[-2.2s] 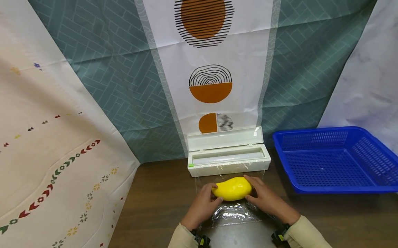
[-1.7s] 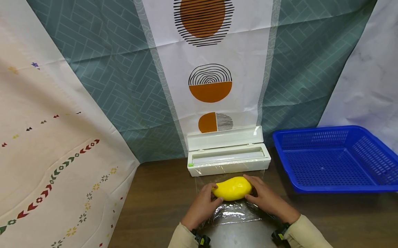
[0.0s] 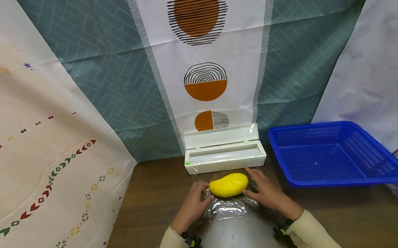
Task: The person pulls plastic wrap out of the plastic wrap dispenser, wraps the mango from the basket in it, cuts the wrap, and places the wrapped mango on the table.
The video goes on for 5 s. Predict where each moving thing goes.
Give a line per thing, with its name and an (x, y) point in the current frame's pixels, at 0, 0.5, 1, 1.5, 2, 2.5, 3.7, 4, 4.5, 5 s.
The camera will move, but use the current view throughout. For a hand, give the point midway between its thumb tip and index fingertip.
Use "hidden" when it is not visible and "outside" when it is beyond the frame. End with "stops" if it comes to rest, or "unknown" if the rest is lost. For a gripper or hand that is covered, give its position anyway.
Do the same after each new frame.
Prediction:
clear plastic wrap sheet: (228, 196) (228, 196) (229, 196) (231, 197) (231, 196) (230, 193) (229, 190) (229, 189) stops
left hand: (210, 192) (207, 209) (205, 219) (201, 222) (200, 221) (201, 220) (198, 217) (197, 216) (195, 206) (194, 198)
right hand: (243, 180) (250, 189) (259, 207) (267, 213) (268, 211) (267, 203) (264, 193) (264, 193) (264, 190) (263, 187)

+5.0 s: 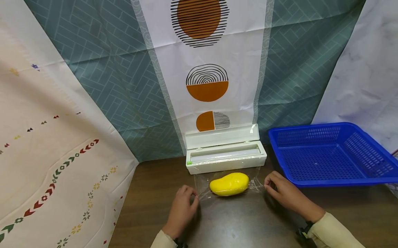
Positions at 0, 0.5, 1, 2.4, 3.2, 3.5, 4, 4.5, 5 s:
yellow mango: (230, 185) (230, 185) (230, 185) (230, 185) (230, 182) (230, 182) (230, 181) (231, 179) (230, 176)
clear plastic wrap sheet: (229, 185) (229, 184) (229, 183) (228, 182) (228, 182) (229, 182) (229, 181) (229, 179) (228, 177)
left hand: (196, 197) (195, 193) (196, 189) (192, 177) (228, 191) (228, 190) (227, 188) (227, 186) (226, 181)
right hand: (264, 187) (262, 183) (261, 180) (260, 179) (260, 178) (255, 173) (237, 187) (234, 187) (234, 182)

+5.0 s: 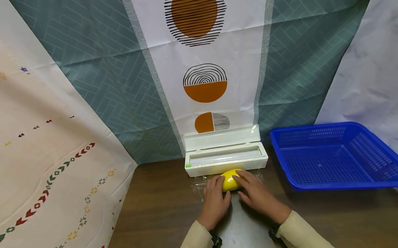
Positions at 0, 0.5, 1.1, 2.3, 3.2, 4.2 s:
left hand: (226, 185) (225, 182) (223, 182) (217, 183) stops
right hand: (234, 185) (233, 181) (232, 180) (232, 182) (234, 182) (242, 171)

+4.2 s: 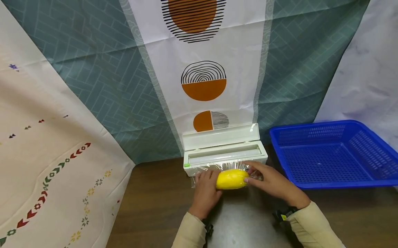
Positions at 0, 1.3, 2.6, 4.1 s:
right hand: (242, 171) (224, 178) (233, 176) (235, 176)

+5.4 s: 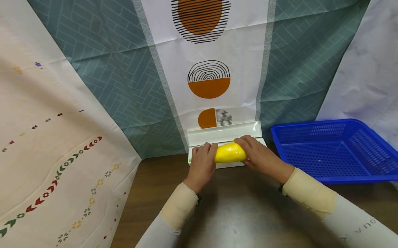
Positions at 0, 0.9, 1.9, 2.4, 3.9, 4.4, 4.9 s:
yellow mango: (229, 153) (227, 142) (227, 135) (227, 133) (237, 172) (239, 187) (239, 196)
clear plastic wrap sheet: (229, 153) (227, 144) (227, 139) (227, 138) (235, 166) (236, 177) (235, 182)
left hand: (214, 153) (213, 142) (212, 135) (212, 134) (219, 172) (223, 188) (223, 200)
right hand: (237, 151) (235, 140) (235, 133) (236, 131) (245, 170) (244, 186) (246, 195)

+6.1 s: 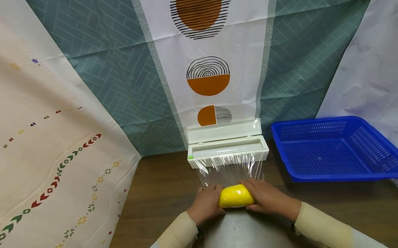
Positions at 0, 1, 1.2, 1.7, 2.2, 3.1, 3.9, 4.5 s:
yellow mango: (236, 196) (236, 193) (237, 192) (238, 190) (235, 188) (233, 183) (232, 180) (232, 177)
left hand: (221, 203) (237, 194) (236, 192) (235, 191) (234, 189) (229, 185) (226, 182) (220, 179)
right hand: (242, 196) (241, 194) (241, 193) (242, 190) (234, 190) (232, 183) (233, 179) (233, 174)

